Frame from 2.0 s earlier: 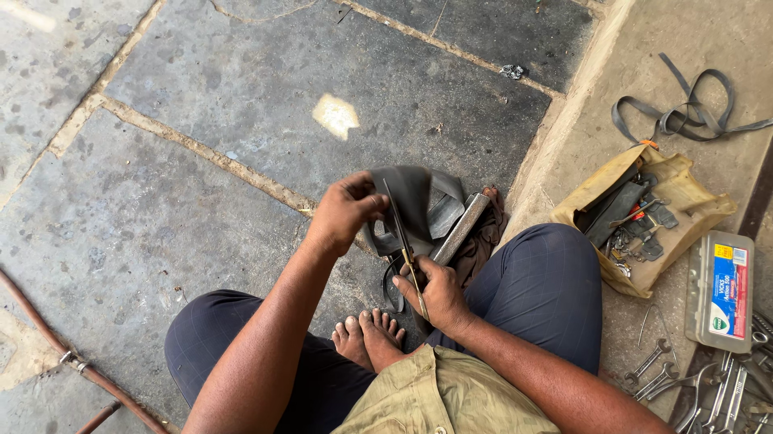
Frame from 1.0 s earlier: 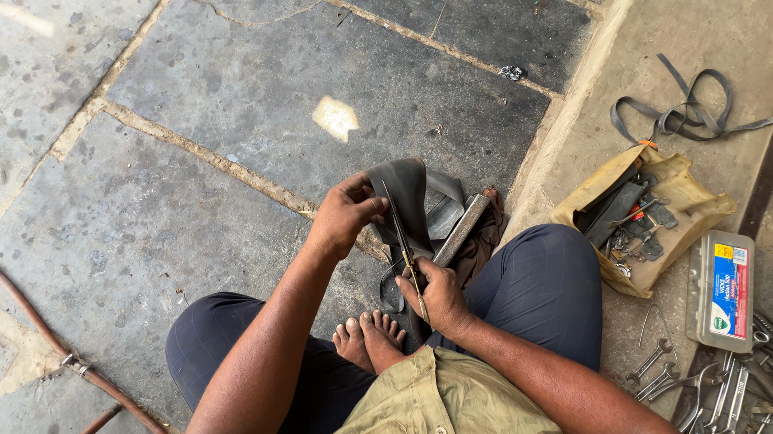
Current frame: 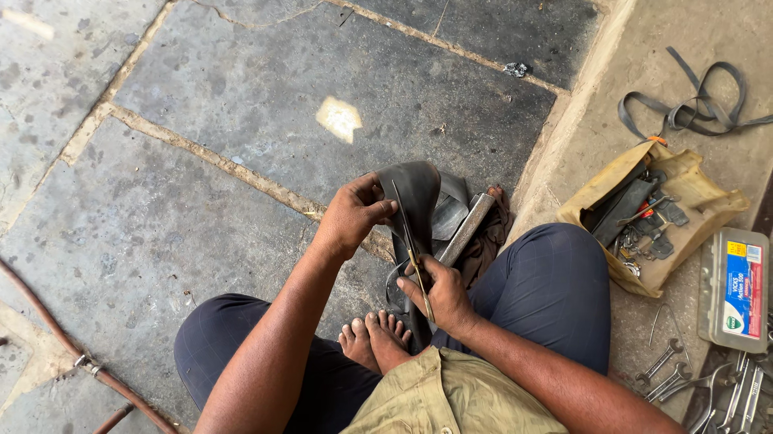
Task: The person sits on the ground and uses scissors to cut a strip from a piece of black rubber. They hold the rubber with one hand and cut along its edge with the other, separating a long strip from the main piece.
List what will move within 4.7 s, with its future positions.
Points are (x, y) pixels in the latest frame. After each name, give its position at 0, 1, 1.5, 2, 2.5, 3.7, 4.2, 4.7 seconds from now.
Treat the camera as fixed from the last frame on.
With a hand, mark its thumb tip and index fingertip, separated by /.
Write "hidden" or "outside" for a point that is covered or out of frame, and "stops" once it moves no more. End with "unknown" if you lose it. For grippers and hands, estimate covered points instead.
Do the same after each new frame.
left hand: (394, 204)/(396, 179) (385, 195)/(388, 181) (389, 204)/(390, 175) (395, 210)/(396, 179) (392, 207)/(389, 170) (389, 203)/(386, 166) (391, 205)/(393, 177) (386, 197)/(389, 176)

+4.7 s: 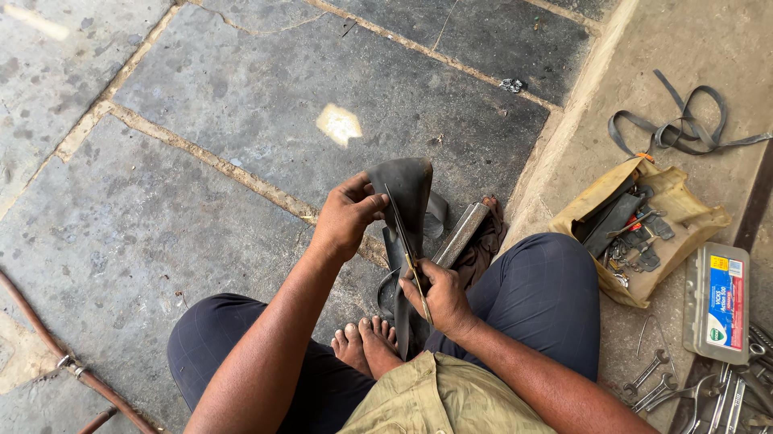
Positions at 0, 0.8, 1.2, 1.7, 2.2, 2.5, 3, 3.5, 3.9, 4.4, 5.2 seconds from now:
brass-handled scissors: (407, 253) (399, 220) (395, 217) (390, 223) stops
large black rubber piece: (409, 194) (389, 157) (384, 164) (386, 174) (387, 175) (385, 173) (391, 174) (395, 172) (395, 178) stops
left hand: (388, 195)/(391, 175) (371, 167)/(362, 124) (372, 178)/(367, 145) (359, 174)/(359, 158) (358, 173)/(358, 154) (357, 174)/(356, 154) (370, 184)/(364, 152) (372, 183)/(370, 153) (366, 180)/(369, 161) stops
right hand: (402, 282)/(409, 277) (394, 253)/(406, 244) (388, 251)/(400, 242) (383, 257)/(393, 249) (385, 257)/(394, 254) stops

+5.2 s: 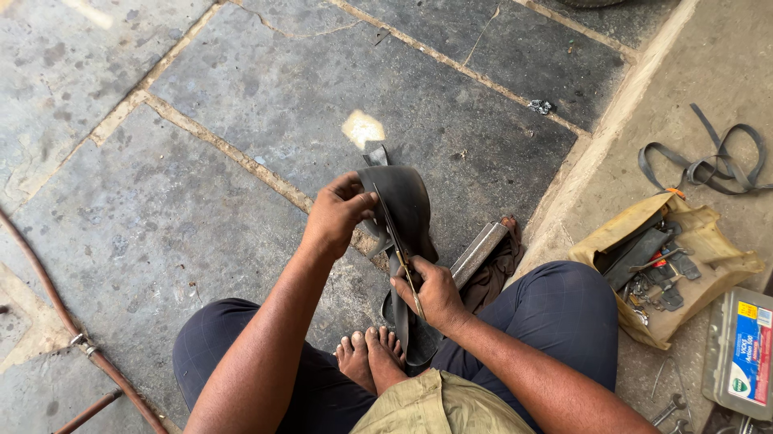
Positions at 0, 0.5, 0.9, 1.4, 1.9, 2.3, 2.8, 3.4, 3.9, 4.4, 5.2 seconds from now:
left hand: (375, 197)/(376, 180) (377, 202)/(378, 178) (384, 210)/(384, 183) (380, 207)/(385, 186) (375, 198)/(378, 178) (383, 207)/(386, 185) (384, 210)/(388, 187) (387, 212)/(389, 186) (378, 201)/(379, 179) stops

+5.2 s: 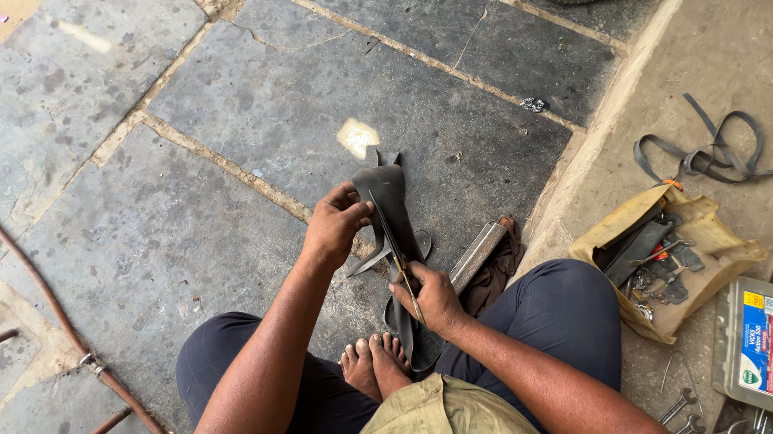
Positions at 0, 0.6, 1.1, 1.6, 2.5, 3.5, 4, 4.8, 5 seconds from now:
brass-handled scissors: (396, 258) (397, 259) (398, 257) (402, 258) (398, 258) (398, 237) (394, 244) stops
large black rubber piece: (389, 201) (391, 204) (395, 205) (401, 210) (393, 204) (389, 173) (385, 189) stops
left hand: (371, 204)/(372, 185) (373, 205)/(376, 190) (379, 214)/(379, 188) (382, 215)/(383, 190) (377, 211)/(378, 188) (376, 193)/(371, 157) (366, 193)/(369, 176) (371, 201)/(370, 175) (376, 203)/(374, 175)
right hand: (391, 287)/(400, 284) (394, 287)/(401, 286) (393, 286)/(401, 285) (393, 285)/(400, 282) (395, 286)/(401, 285) (387, 272)/(398, 256) (384, 277)/(392, 271) stops

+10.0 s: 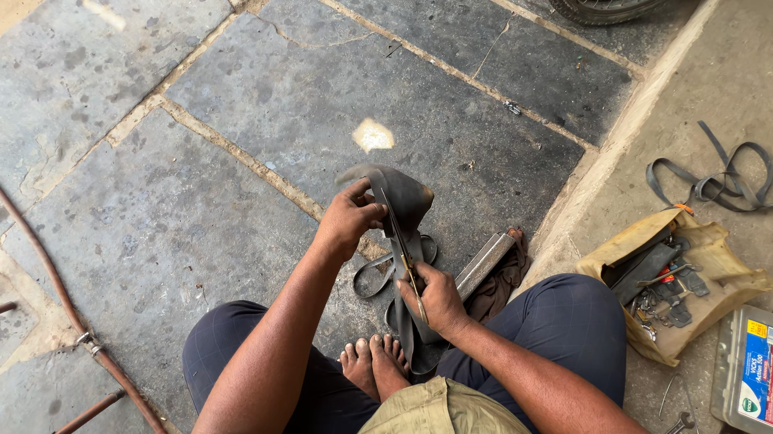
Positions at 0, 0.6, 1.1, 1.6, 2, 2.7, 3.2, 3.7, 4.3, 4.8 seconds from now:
left hand: (382, 211)/(382, 180) (387, 213)/(388, 181) (392, 214)/(391, 183) (380, 201)/(379, 193) (389, 208)/(392, 185) (388, 209)/(384, 202) (383, 206)/(378, 200) (382, 198)/(388, 202) (389, 206)/(396, 206) (384, 196)/(387, 199)

